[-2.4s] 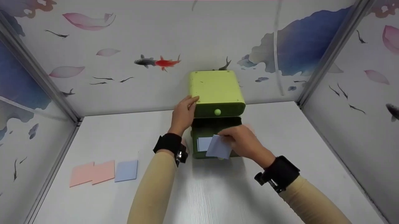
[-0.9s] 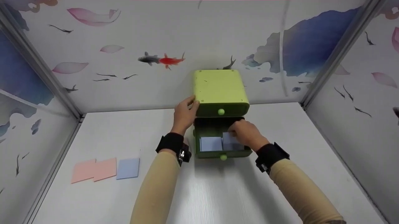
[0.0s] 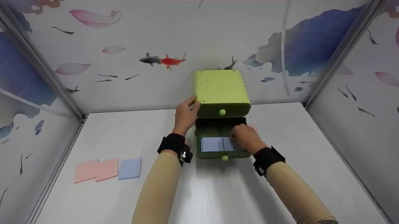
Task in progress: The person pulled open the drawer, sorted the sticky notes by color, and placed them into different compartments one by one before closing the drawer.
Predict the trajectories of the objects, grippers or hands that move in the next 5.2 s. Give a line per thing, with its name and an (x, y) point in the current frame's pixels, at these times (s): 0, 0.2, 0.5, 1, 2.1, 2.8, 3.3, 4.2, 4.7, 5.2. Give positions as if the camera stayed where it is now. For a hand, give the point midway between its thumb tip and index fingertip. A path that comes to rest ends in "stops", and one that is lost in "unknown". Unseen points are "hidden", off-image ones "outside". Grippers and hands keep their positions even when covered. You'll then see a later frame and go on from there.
blue sticky note pad: (130, 169) (130, 169) (130, 169) (130, 169) (130, 169) (135, 169) (134, 169) (135, 170) (139, 172) (146, 166)
left hand: (201, 100) (201, 99) (201, 100) (199, 102) (163, 149) (139, 165) (140, 165) (141, 162) (148, 160) (155, 152)
right hand: (238, 139) (236, 139) (234, 134) (252, 123) (250, 109) stops

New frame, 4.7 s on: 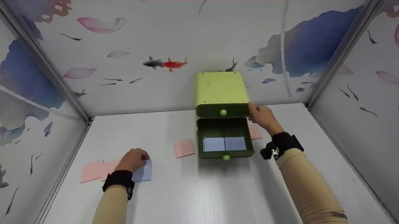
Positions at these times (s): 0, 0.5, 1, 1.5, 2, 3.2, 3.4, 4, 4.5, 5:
blue sticky note pad: (143, 171) (149, 165) (164, 153) (183, 141) (202, 135) (216, 142) stops
left hand: (151, 161) (158, 153) (172, 142) (192, 129) (210, 125) (220, 135) (219, 137) (220, 136) (217, 134) (204, 119)

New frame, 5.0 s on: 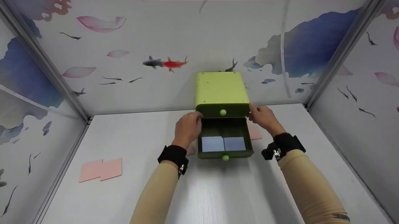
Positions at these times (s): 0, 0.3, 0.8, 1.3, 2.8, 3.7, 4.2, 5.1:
green drawer with round knob: (224, 138) (224, 138) (224, 138) (224, 138) (223, 136) (222, 128) (221, 125) (222, 123)
left hand: (204, 119) (195, 109) (202, 102) stops
right hand: (251, 109) (258, 114) (263, 149) (244, 169) (226, 158) (223, 137) (223, 131) (222, 129)

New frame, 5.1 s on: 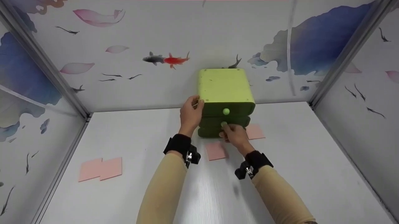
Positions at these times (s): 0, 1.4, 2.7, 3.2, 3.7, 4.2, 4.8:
green drawer with round knob: (216, 134) (222, 132) (222, 136) (222, 139) (223, 143) (224, 146) (224, 148)
left hand: (204, 99) (203, 114) stops
right hand: (225, 129) (224, 138) (224, 146) (224, 151) (225, 159) (227, 166) (227, 168)

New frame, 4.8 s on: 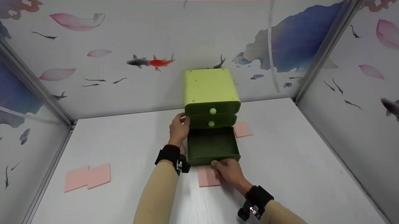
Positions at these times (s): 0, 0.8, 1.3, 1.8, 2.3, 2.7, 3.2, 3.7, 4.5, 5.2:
pink sticky note pad: (209, 176) (206, 176) (207, 174) (206, 178) (207, 186) (207, 188) (208, 188) (210, 188) (212, 154) (219, 140)
right hand: (216, 167) (206, 181) (204, 181) (204, 182) (202, 184) (204, 188) (204, 186) (205, 178) (212, 146) (216, 134)

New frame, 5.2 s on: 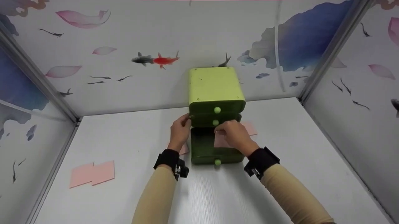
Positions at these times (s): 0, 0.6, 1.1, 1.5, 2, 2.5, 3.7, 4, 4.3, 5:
pink sticky note pad: (223, 139) (224, 147) stops
right hand: (220, 133) (223, 141) (224, 142) (224, 142) (225, 143) (235, 135) (248, 137) (246, 138) (248, 141) (254, 135)

